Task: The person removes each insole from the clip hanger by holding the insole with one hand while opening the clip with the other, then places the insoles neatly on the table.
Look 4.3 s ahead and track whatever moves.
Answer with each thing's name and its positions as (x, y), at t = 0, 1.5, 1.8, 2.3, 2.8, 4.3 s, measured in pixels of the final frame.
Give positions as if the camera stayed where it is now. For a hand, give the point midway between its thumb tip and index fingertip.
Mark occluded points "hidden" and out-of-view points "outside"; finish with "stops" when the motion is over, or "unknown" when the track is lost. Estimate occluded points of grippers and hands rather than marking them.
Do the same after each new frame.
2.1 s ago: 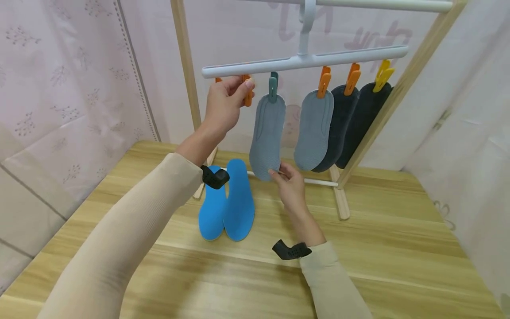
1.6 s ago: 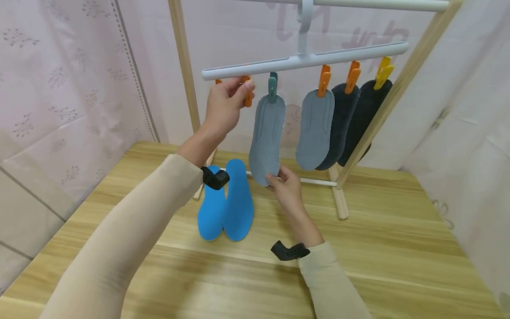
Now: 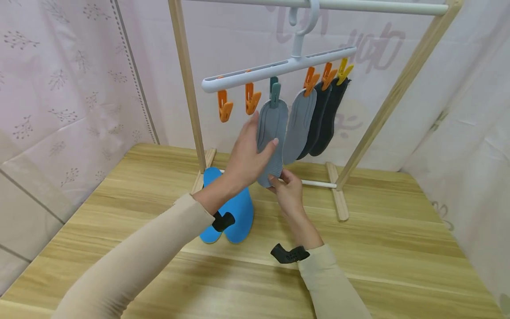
light gray insole: (273, 140) (264, 143) (264, 144) (264, 143) (265, 145) (264, 192)
left hand: (275, 124) (278, 75) stops
right hand: (278, 172) (275, 172) (274, 173) (274, 173) (277, 178) (280, 214)

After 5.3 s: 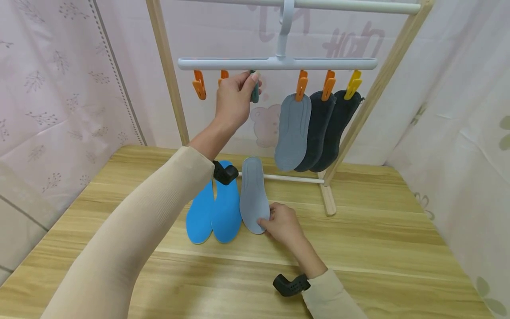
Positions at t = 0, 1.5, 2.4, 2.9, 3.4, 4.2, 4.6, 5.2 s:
light gray insole: (292, 133) (293, 134) (289, 139) (291, 142) (293, 144) (290, 145) (293, 145) (288, 148)
left hand: (269, 79) (270, 83) (270, 84) (269, 84) (263, 73) (281, 116) (294, 101) (304, 80)
right hand: (270, 216) (315, 146) (295, 162) (298, 163) (302, 165) (300, 167) (300, 168) (296, 171)

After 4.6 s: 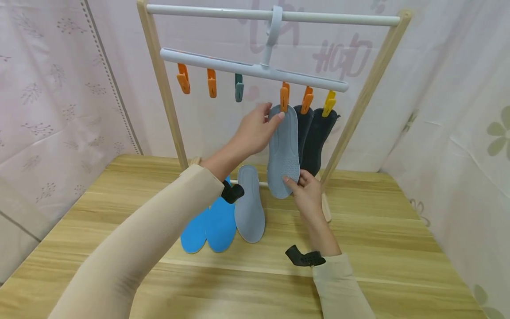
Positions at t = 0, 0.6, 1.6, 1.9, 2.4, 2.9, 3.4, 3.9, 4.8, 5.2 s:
light gray insole: (284, 152) (280, 155) (278, 160) (273, 175) (269, 196) (273, 203) (268, 204) stops
dark charcoal insole: (303, 134) (303, 134) (303, 134) (303, 134) (303, 134) (303, 134) (303, 134) (303, 134) (293, 154) (290, 164)
left hand: (286, 109) (294, 89) (297, 88) (297, 88) (298, 89) (297, 91) stops
right hand: (295, 175) (290, 178) (287, 184) (286, 197) (283, 211) (286, 216) (282, 216) (289, 211) (311, 175) (300, 187)

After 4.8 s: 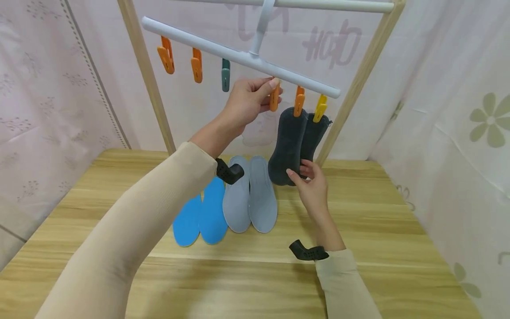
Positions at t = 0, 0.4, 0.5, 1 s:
right hand: (303, 165) (292, 178) (291, 181) unknown

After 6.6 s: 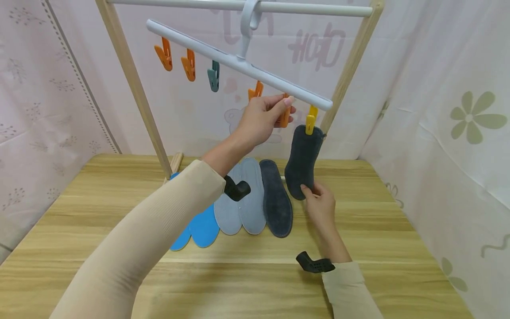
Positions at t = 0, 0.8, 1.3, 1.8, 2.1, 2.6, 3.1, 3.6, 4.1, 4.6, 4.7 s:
dark charcoal insole: (303, 162) (303, 165) (302, 165) (302, 165) (300, 165) (302, 166) (307, 165) (303, 175) (299, 196) stops
left hand: (302, 101) (303, 99) (304, 118) (316, 118) (321, 108) (331, 105) (335, 106) stops
right hand: (312, 182) (313, 183) (310, 184) (308, 185) (306, 185) (308, 185) (313, 186) (317, 191) (311, 199) stops

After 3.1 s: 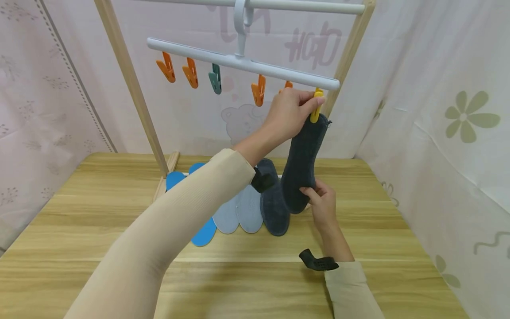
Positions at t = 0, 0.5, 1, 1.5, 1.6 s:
dark charcoal insole: (303, 163) (299, 174) (295, 195) stops
right hand: (310, 185) (314, 190) (308, 198) stops

